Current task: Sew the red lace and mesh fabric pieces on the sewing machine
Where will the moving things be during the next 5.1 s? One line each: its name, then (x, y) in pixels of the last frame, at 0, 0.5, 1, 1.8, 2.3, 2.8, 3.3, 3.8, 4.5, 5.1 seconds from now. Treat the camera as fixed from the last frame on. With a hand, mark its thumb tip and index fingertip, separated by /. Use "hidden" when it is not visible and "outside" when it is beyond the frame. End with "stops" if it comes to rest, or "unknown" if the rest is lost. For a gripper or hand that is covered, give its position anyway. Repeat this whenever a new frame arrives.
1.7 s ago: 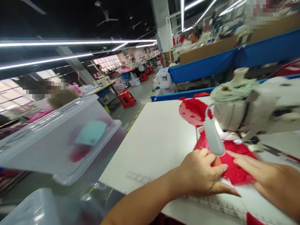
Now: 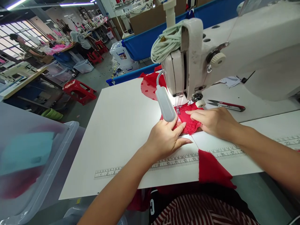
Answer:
red lace and mesh fabric piece: (186, 119) (184, 118) (181, 117) (179, 112) stops
left hand: (192, 141)/(184, 123) (194, 144)/(182, 122) (194, 149)/(183, 123) (192, 140)/(180, 117) (170, 125)/(173, 130) (169, 121)/(175, 124) (170, 119)/(176, 122) (172, 117)/(179, 122) (177, 119)/(180, 116) (192, 136)/(182, 123)
right hand: (203, 120)/(194, 121) (200, 118)/(190, 118) (199, 120)/(195, 123) (196, 115)/(191, 118) (191, 117)/(184, 118) (188, 121)/(184, 117) (182, 121)/(183, 122) (183, 118)/(182, 122) (182, 121)/(183, 117) (193, 117)/(192, 122)

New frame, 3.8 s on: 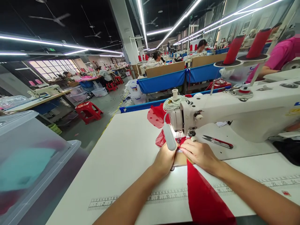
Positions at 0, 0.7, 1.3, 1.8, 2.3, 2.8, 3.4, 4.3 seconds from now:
left hand: (174, 146)/(180, 151) (179, 148)/(181, 146) (191, 165)/(182, 152) (193, 171)/(183, 151) (192, 168)/(182, 149) (191, 166)/(181, 146) (192, 166)/(179, 147) (192, 169)/(183, 152)
right hand: (183, 147)/(183, 151) (182, 150)/(183, 147) (192, 148)/(191, 152) (194, 148)/(193, 153) (192, 147)/(193, 150) (193, 146)/(189, 148) (193, 149)/(189, 152) (190, 149)/(188, 151)

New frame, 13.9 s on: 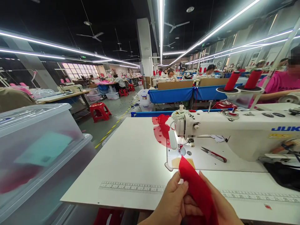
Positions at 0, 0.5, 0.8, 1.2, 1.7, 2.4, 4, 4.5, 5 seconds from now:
red lace and mesh fabric piece: (198, 189) (196, 188) (198, 188) (199, 193) (189, 193) (196, 192) (195, 191) (194, 189) (193, 186)
left hand: (189, 179)/(192, 176) (187, 176)/(189, 182) (183, 183)/(183, 184) (177, 191)/(180, 177) (191, 176)/(182, 181) (183, 180)/(182, 175) (186, 181)/(189, 178) (171, 160)/(176, 164) unknown

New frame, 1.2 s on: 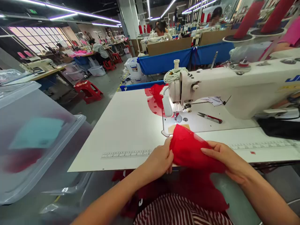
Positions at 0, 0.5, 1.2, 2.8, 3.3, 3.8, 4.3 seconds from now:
red lace and mesh fabric piece: (193, 152) (183, 153) (190, 152) (189, 151) (188, 149) (188, 146) (188, 145)
left hand: (172, 153)/(175, 141) (185, 139)/(177, 145) (178, 143)/(177, 139) (181, 144)/(183, 141) (166, 128)/(171, 131) unknown
right hand: (200, 149)/(191, 147) (189, 155)/(188, 155) (186, 135)/(188, 134) (192, 129)/(188, 129) (183, 131)/(175, 129) (185, 129)/(175, 125) (186, 129)/(177, 128)

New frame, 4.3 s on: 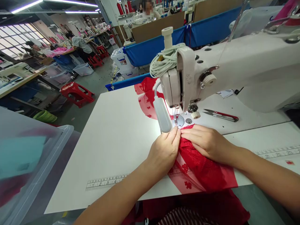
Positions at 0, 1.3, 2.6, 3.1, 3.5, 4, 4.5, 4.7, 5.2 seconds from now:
left hand: (173, 139)/(180, 130) (172, 138)/(178, 130) (174, 129)/(174, 129) unknown
right hand: (193, 138)/(180, 138) (192, 139)/(180, 137) (190, 142)/(182, 142) (189, 144)/(182, 143) (191, 142)/(181, 142) (192, 138)/(181, 136) (193, 135)/(181, 132) (193, 135)/(181, 129) (192, 134)/(180, 129)

